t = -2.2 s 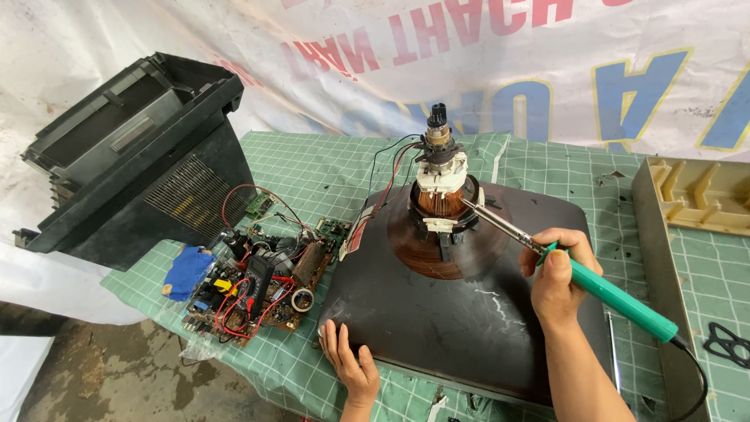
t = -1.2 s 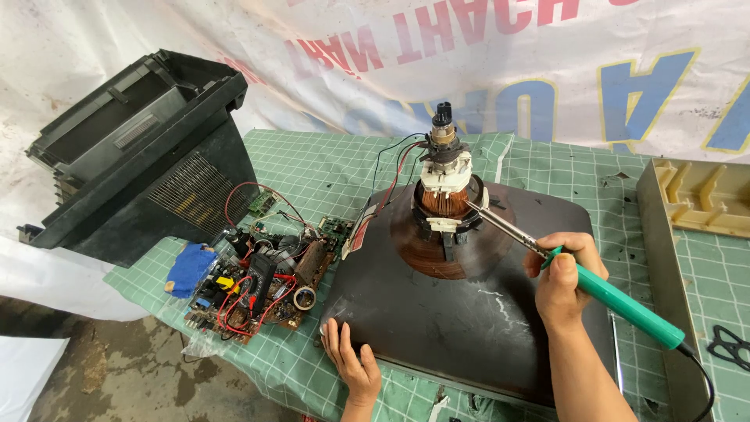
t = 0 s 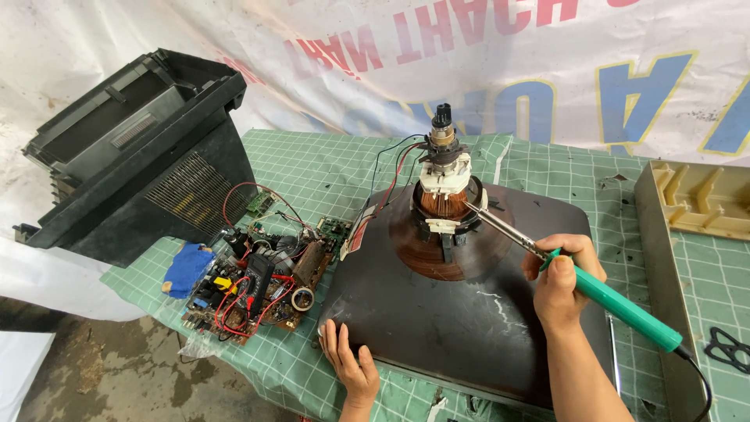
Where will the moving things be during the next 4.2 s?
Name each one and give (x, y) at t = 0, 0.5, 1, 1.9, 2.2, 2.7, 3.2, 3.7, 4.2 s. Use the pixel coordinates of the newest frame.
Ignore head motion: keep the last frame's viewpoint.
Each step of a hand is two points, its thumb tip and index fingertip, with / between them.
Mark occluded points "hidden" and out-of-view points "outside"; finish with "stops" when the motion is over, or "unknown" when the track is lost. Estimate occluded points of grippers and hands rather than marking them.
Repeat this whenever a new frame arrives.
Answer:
green-handled soldering iron: (575, 275) (578, 278) (576, 278) (483, 322) (358, 288) (325, 249) (340, 256) (337, 264) (333, 264)
left hand: (362, 346)/(345, 325) (362, 347)/(346, 326) (362, 346)/(345, 325) (475, 330)/(477, 284) (391, 258)/(366, 244) (357, 232)/(332, 217) (370, 246)/(358, 236) (367, 255)/(343, 239) (339, 267)/(336, 237)
right hand: (561, 258)/(546, 249) (564, 257)/(547, 251) (562, 257)/(545, 248) (460, 332)/(482, 299) (494, 322)/(527, 277) (535, 272)/(555, 250) (536, 264)/(552, 246) (532, 259)/(544, 247) (527, 257)/(543, 246)

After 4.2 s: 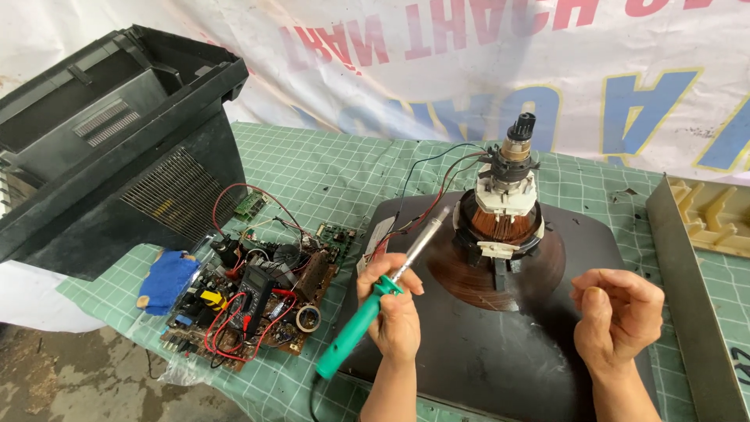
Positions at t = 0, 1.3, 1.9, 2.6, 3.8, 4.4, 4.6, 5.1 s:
left hand: (388, 299)/(381, 261) (391, 293)/(393, 263) (393, 291)/(394, 262) (396, 287)/(395, 261) (397, 287)/(391, 264) (395, 284)/(387, 262) stops

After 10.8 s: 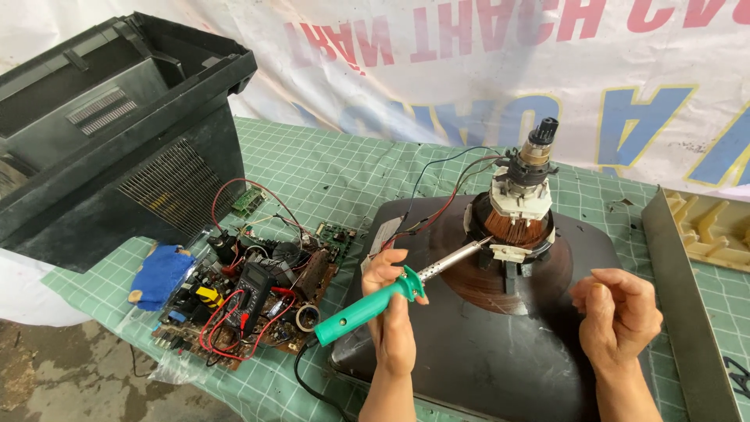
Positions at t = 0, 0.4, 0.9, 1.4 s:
green-handled soldering iron: (396, 288) (386, 273) (392, 272) (394, 273)
left hand: (399, 291)/(399, 271) (399, 282)/(380, 270) (404, 278)/(388, 264) (408, 282)/(390, 266)

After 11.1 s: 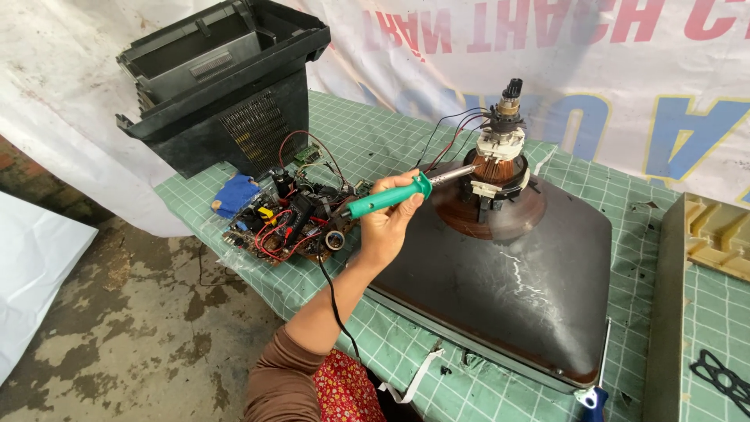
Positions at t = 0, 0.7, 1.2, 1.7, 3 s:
green-handled soldering iron: (411, 190) (428, 225) (451, 240) (464, 239) (496, 261)
left hand: (420, 194)/(411, 182) (443, 227)/(434, 221) (449, 239)/(447, 226) (390, 245)/(375, 218) (373, 260)/(366, 236)

